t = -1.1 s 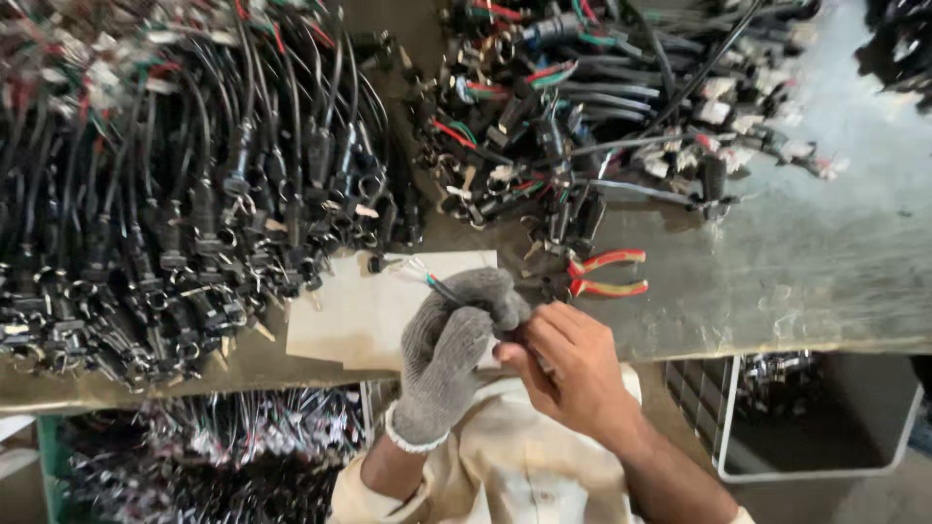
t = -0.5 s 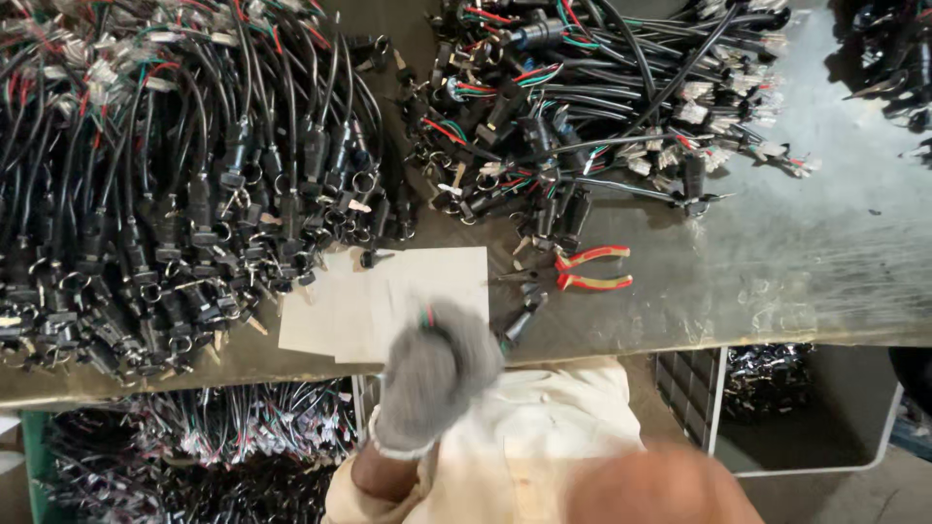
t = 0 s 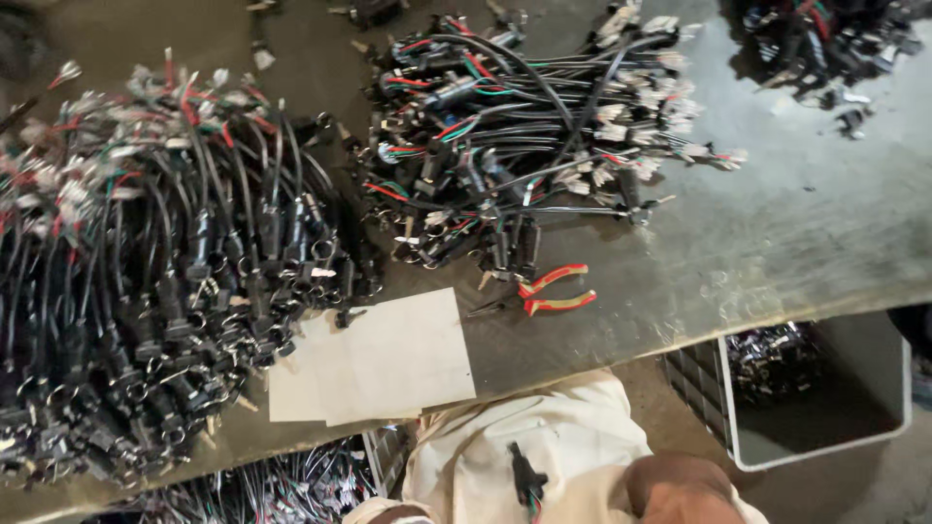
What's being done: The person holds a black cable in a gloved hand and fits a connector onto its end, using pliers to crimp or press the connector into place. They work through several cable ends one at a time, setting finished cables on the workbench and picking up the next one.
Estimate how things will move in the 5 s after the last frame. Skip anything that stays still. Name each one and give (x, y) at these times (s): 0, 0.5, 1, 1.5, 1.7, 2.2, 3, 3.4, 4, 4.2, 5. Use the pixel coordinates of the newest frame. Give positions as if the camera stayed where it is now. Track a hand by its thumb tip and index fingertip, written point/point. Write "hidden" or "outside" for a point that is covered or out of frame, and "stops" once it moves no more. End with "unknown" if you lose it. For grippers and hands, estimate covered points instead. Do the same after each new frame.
black cable with key switch and white connector: (530, 491) (545, 520) (422, 484) (512, 444) (547, 429) (614, 420) (454, 378) (436, 366) (432, 371) (429, 391) (438, 358)
left hand: (457, 409)/(466, 382) (452, 430)/(460, 396) (454, 412)/(462, 378) (575, 503)/(592, 475) (572, 508)/(590, 483) (601, 453)/(613, 439) (517, 359)/(508, 337) (519, 361)/(494, 331) (511, 376)/(492, 356) (510, 379)/(482, 364) (504, 366)/(469, 336)
right hand: outside outside outside outside/(563, 460) (716, 492)/(604, 477) (690, 383)/(665, 423) (541, 350)/(529, 324) (530, 353)/(525, 319) (538, 355)/(520, 329) (535, 358)/(517, 330) (517, 364)/(508, 327)

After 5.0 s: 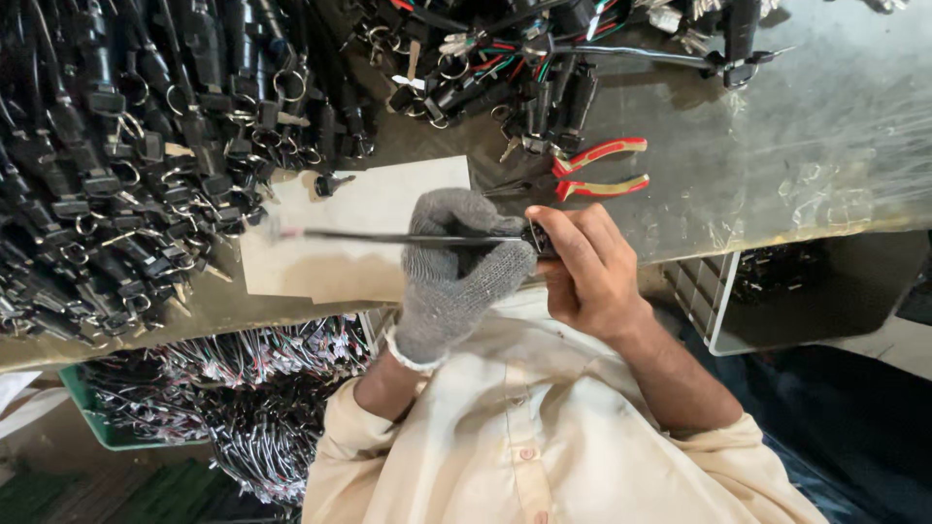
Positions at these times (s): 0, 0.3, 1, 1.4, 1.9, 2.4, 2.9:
black cable with key switch and white connector: (444, 240) (426, 236) (433, 292) (486, 179) (553, 134) (632, 194) (582, 173)
red and yellow pliers: (575, 175) (575, 175) (575, 175) (575, 175) (567, 182) (586, 231) (575, 232)
left hand: (524, 257)/(484, 216) (522, 255)/(498, 193) (551, 310)/(567, 257) (552, 272)/(558, 244) (519, 229)/(523, 187) (532, 275)/(550, 215) (534, 315)/(523, 215)
right hand: (539, 254)/(537, 209) (534, 260)/(527, 214) (552, 290)/(512, 270) (564, 266)/(541, 225) (553, 209)/(591, 155) (565, 238)/(580, 218) (551, 241)/(563, 207)

